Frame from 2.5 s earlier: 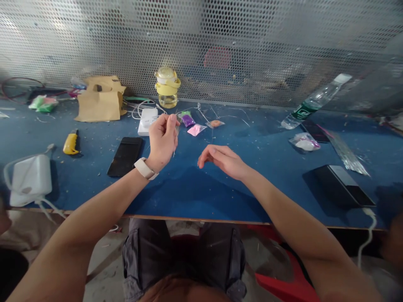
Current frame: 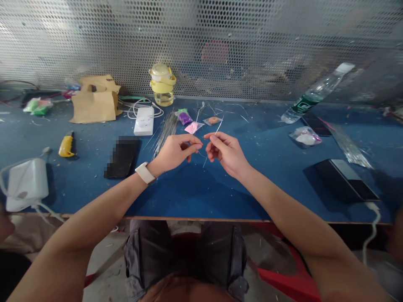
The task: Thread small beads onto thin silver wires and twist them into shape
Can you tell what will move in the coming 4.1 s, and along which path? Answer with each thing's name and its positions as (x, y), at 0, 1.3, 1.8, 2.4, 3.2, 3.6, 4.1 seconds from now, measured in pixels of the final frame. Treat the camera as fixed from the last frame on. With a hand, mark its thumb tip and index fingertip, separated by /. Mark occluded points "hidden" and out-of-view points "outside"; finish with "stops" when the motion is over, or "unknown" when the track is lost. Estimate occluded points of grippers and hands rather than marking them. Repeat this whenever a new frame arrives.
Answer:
thin silver wire with twisted middle: (203, 104) (208, 107) (204, 105) (193, 103) (194, 109) (203, 116) (205, 126)
left hand: (201, 146)/(201, 150) (204, 155)/(195, 150) (204, 154)/(195, 150) (201, 150)/(193, 145) (199, 152)/(201, 153) (194, 148)/(197, 150) (191, 148)/(194, 150)
right hand: (207, 135)/(204, 139) (207, 136)/(207, 136) (203, 141)/(207, 143) (198, 151)/(199, 145) (215, 131)/(213, 147) (219, 127)/(214, 140) (221, 135)/(215, 142)

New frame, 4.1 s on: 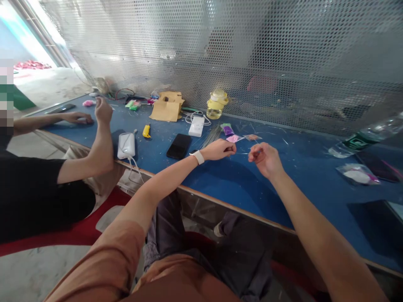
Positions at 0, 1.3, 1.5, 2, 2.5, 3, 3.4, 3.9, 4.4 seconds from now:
thin silver wire with twisted middle: (251, 137) (251, 132) (252, 131) (252, 129) (246, 126) (245, 122) (246, 121) (249, 120) (263, 132)
left hand: (231, 152)/(233, 155) (231, 155)/(232, 158) (231, 155)/(232, 157) (232, 158)/(233, 158) (236, 156)/(236, 157) (240, 154)/(238, 156) (238, 153)/(237, 153) stops
right hand: (265, 143)/(256, 151) (261, 140)/(258, 148) (261, 140)/(259, 150) (262, 140)/(255, 149) (245, 149)/(248, 146) (242, 151)/(241, 154) (242, 152)/(239, 154) (237, 154)/(239, 156) (262, 141)/(269, 139)

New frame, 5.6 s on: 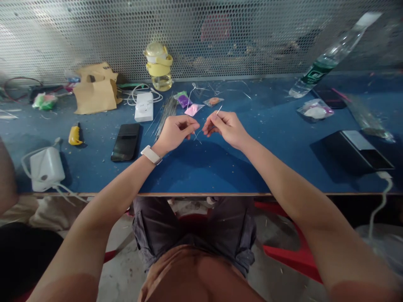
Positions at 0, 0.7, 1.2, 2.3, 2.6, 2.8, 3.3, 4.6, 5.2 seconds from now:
thin silver wire with twisted middle: (194, 86) (194, 88) (202, 85) (216, 83) (216, 77) (196, 85) (176, 81) (210, 77) (226, 82)
right hand: (212, 112)/(206, 127) (198, 132)/(207, 129) (198, 133)/(204, 128) (201, 125)/(206, 124) (199, 122)/(207, 122) (199, 123)/(205, 122) (198, 134)/(197, 133) (201, 128)/(201, 128) (203, 127)/(206, 128)

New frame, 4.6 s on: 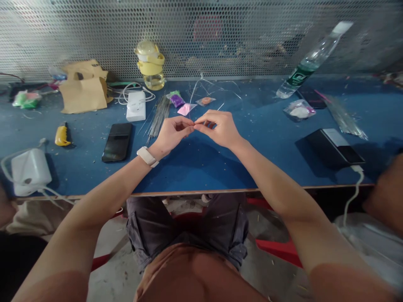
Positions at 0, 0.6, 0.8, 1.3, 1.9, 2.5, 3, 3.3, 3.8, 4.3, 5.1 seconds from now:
thin silver wire with twisted middle: (201, 77) (217, 82) (218, 82) (221, 85) (213, 76) (216, 79) (227, 81) (233, 88) (223, 82) (228, 81) (225, 65)
left hand: (198, 129)/(195, 127) (197, 125)/(192, 126) (196, 120)/(191, 124) (199, 126)/(194, 129) (198, 128)/(195, 124) (197, 128)/(194, 124) (198, 126)/(193, 122) (199, 127)/(195, 124) (198, 129)/(195, 125) (199, 126)/(195, 124) (195, 124)/(195, 119)

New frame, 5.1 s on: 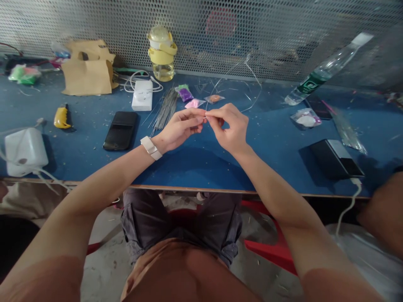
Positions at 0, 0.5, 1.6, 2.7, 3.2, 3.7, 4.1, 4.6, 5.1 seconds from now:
thin silver wire with twisted middle: (246, 60) (244, 62) (243, 74) (218, 53) (219, 55) (215, 57) (230, 79) (241, 81) (248, 96)
left hand: (205, 120)/(205, 115) (206, 120)/(206, 115) (204, 122)/(203, 118) (203, 110)/(199, 114) (204, 112)/(197, 116) (203, 109)/(199, 115) (208, 118)/(205, 121) (208, 123)/(207, 121) (202, 120)/(208, 119)
right hand: (207, 116)/(203, 118) (207, 115)/(203, 112) (203, 119)/(204, 121) (204, 124)/(205, 120) (197, 124)/(200, 123) (208, 120)/(207, 119) (203, 122)/(202, 120) stops

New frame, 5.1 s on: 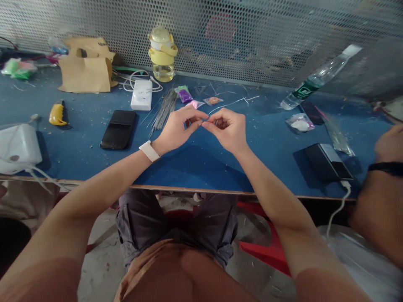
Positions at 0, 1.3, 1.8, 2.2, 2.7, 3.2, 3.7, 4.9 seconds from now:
thin silver wire with twisted middle: (247, 99) (244, 111) (248, 109) (238, 114) (244, 111) (253, 111) (235, 114) (242, 113)
left hand: (202, 121)/(207, 120) (200, 121)/(203, 126) (204, 118)/(201, 123) (202, 125)/(204, 123) (200, 123)/(199, 127) (208, 124)/(198, 132) (203, 121)/(200, 120) (201, 123)/(201, 124)
right hand: (200, 123)/(207, 126) (202, 120)/(202, 123) (204, 117)/(205, 119) (204, 118)/(205, 119) (201, 121)/(203, 122) (202, 126)/(202, 125) (206, 116)/(206, 117) (204, 120)/(204, 120)

